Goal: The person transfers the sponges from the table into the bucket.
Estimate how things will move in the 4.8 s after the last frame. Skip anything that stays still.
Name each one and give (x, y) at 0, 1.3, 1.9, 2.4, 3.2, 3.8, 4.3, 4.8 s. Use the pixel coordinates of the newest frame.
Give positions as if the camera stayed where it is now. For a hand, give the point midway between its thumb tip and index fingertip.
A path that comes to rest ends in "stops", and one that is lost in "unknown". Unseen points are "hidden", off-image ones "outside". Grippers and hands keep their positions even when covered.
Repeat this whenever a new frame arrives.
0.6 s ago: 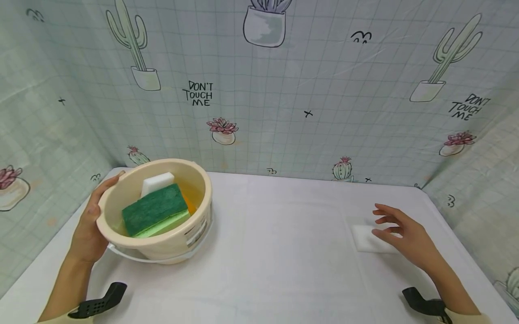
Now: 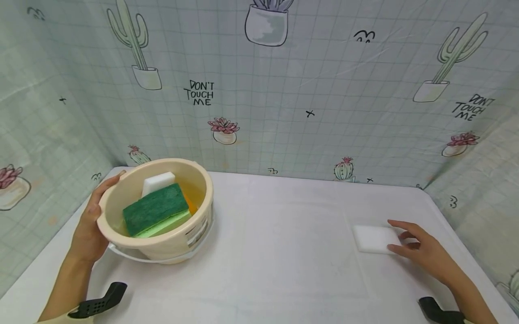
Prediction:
white rectangular sponge: (377, 239) (375, 240) (369, 234) (360, 224) (327, 210) (294, 195) (267, 192) (228, 194)
right hand: (388, 234) (389, 240) (386, 235) (376, 226) (344, 212) (312, 200) (286, 196) (249, 191)

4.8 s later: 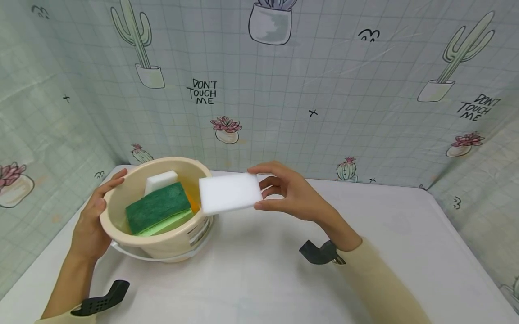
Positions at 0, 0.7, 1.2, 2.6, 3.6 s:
white rectangular sponge: (230, 193) (181, 194) (162, 196) (151, 209) (151, 209)
right hand: (252, 190) (203, 186) (181, 187) (182, 182) (253, 199)

